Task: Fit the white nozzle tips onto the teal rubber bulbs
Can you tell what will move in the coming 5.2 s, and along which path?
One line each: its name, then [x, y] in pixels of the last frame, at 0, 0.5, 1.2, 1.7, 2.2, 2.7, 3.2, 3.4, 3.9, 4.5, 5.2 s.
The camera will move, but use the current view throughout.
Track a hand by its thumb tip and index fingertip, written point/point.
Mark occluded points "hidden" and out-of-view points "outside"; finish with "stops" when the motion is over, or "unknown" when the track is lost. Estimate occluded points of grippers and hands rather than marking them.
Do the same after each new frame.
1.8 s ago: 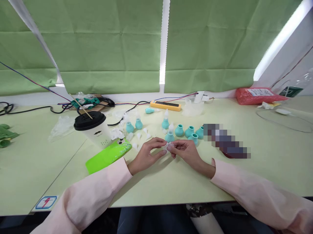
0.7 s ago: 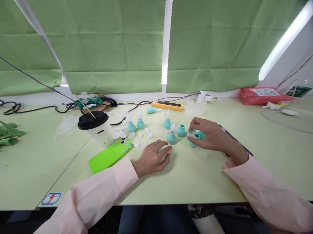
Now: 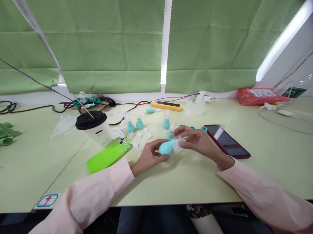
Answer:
teal rubber bulb: [166, 148] [159, 151] [159, 153] [161, 152] [176, 152] [178, 155] [180, 151] [180, 151] [178, 155] [180, 153] [188, 143]
clear plastic nozzle base: [179, 142] [173, 148] [172, 151] [173, 147] [178, 137] [170, 144] [169, 148] [169, 148] [169, 151] [170, 152] [187, 136]
white nozzle tip: [139, 136] [139, 136] [139, 136] [139, 136] [146, 138] [153, 140] [160, 142] [162, 146] [163, 150] [163, 150] [187, 131]
left hand: [170, 157]/[170, 143] [170, 157]/[168, 153] [169, 158]/[168, 152] [172, 160]/[168, 146] [144, 131]/[146, 128] [138, 138]/[142, 136] [160, 145]/[163, 141] [161, 147]/[164, 145] [163, 151]/[166, 149] [164, 153]/[168, 149] [151, 136]/[154, 132]
right hand: [181, 145]/[178, 142] [177, 153]/[172, 146] [173, 155]/[168, 151] [172, 150]/[171, 149] [177, 140]/[176, 139] [172, 148]/[166, 146] [169, 150]/[168, 148] [169, 152]/[168, 146] [170, 155]/[167, 149] [168, 156]/[166, 151] [187, 136]/[191, 136]

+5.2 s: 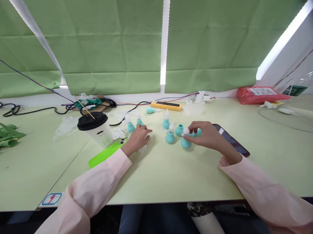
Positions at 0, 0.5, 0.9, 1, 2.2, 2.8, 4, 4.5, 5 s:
clear plastic nozzle base: [142, 149] [142, 149] [142, 149] hidden hidden [162, 149] stops
left hand: [151, 136]/[153, 131] [153, 130]/[152, 132] [160, 141]/[159, 144] [164, 148]/[163, 150] [149, 146]/[152, 141] [164, 152]/[163, 145] stops
right hand: [185, 136]/[189, 136] [184, 135]/[187, 129] [172, 146]/[169, 138] [168, 152]/[164, 146] [168, 152]/[165, 153] [169, 147]/[167, 147] [168, 151]/[165, 152] [168, 155]/[164, 154] [167, 155]/[162, 149]

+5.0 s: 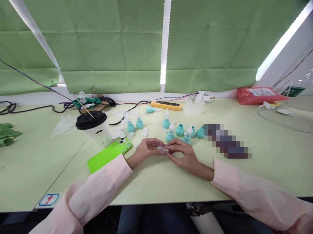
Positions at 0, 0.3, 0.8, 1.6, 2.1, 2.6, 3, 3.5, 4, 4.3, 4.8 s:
teal rubber bulb: [180, 131] [180, 131] [180, 131] [180, 131] [179, 131] [179, 96] [149, 144] [151, 151] [153, 150] stops
clear plastic nozzle base: [163, 150] [164, 152] [164, 154] [163, 162] [163, 164] [163, 162] [169, 147] [162, 152] [165, 154] [165, 153] [167, 150]
left hand: [165, 152]/[165, 146] [164, 151]/[164, 144] [165, 154]/[167, 145] [176, 126]/[179, 122] [182, 128]/[182, 124] [173, 92]/[174, 90] [157, 135]/[158, 139] [159, 143]/[158, 152] [163, 160]/[162, 152] [164, 159]/[163, 150] [166, 158]/[164, 148]
right hand: [167, 155]/[163, 149] [166, 157]/[163, 149] [167, 156]/[164, 150] [167, 167]/[164, 162] [168, 169]/[164, 164] [168, 166]/[165, 161] [172, 152]/[170, 145] [168, 157]/[164, 152] [168, 158]/[165, 151] [168, 156]/[165, 150] [167, 154]/[165, 150]

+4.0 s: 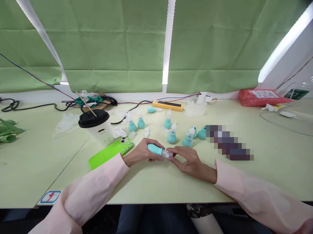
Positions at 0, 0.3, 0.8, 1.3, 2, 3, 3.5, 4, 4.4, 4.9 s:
teal rubber bulb: [155, 150] [155, 149] [156, 149] [155, 143] [162, 148] [152, 144] [147, 142] [154, 148] [154, 152] [155, 152]
clear plastic nozzle base: [167, 154] [167, 153] [169, 150] [165, 138] [170, 139] [143, 143] [150, 139] [160, 146] [162, 150] [163, 150]
white nozzle tip: hidden hidden hidden hidden [139, 145] hidden hidden [171, 143] [170, 150] [169, 150]
left hand: [165, 160]/[164, 152] [166, 159]/[165, 150] [168, 158]/[166, 148] [162, 146]/[161, 141] [167, 149]/[167, 143] [142, 146]/[136, 145] [160, 145]/[157, 147] [167, 151]/[162, 143] [167, 155]/[168, 152] [168, 155]/[168, 151]
right hand: [170, 159]/[167, 151] [170, 156]/[167, 150] [169, 154]/[167, 150] [185, 138]/[184, 132] [178, 143]/[178, 144] [184, 136]/[191, 133] [168, 162]/[165, 154] [174, 148]/[170, 141] [173, 153]/[168, 148] [171, 153]/[166, 148]

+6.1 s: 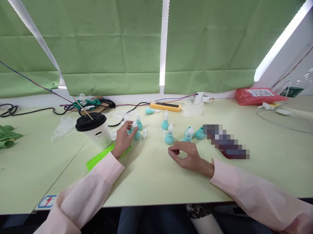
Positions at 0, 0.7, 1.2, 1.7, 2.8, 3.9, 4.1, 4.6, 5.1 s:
clear plastic nozzle base: [145, 135] [145, 135] [145, 135] hidden hidden hidden [157, 149] [160, 149] [162, 145]
left hand: [137, 127]/[134, 124] [135, 127]/[133, 123] [137, 128]/[137, 120] [146, 140]/[151, 140] [161, 138]/[162, 136] [165, 139]/[166, 140] [166, 146]/[168, 149] [164, 152]/[161, 142] [164, 147]/[165, 139]
right hand: [171, 152]/[170, 156] [164, 163]/[158, 155] [163, 167]/[158, 158] [162, 167]/[157, 155] [164, 163]/[162, 162] [168, 153]/[166, 141] [169, 151]/[165, 147] [168, 148]/[165, 146] [168, 146]/[166, 144]

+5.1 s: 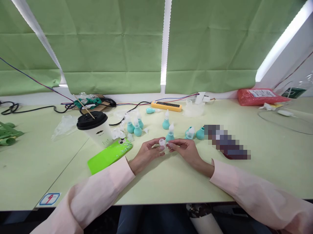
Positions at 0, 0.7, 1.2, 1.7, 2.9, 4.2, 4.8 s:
teal rubber bulb: [201, 134] [201, 134] [201, 134] [201, 134] [201, 134] [188, 121] [167, 154]
clear plastic nozzle base: [163, 144] [163, 146] [161, 147] [163, 153] [162, 149] [161, 146] [156, 149]
left hand: [165, 146]/[166, 139] [165, 147]/[167, 141] [164, 149]/[164, 138] [164, 152]/[164, 141] [165, 149]/[164, 144] [162, 146]/[164, 141] [157, 144]/[156, 143]
right hand: [169, 145]/[168, 143] [170, 147]/[167, 145] [169, 154]/[163, 150] [166, 158]/[161, 147] [171, 153]/[170, 141] [197, 121]/[197, 116] [165, 160]/[162, 148]

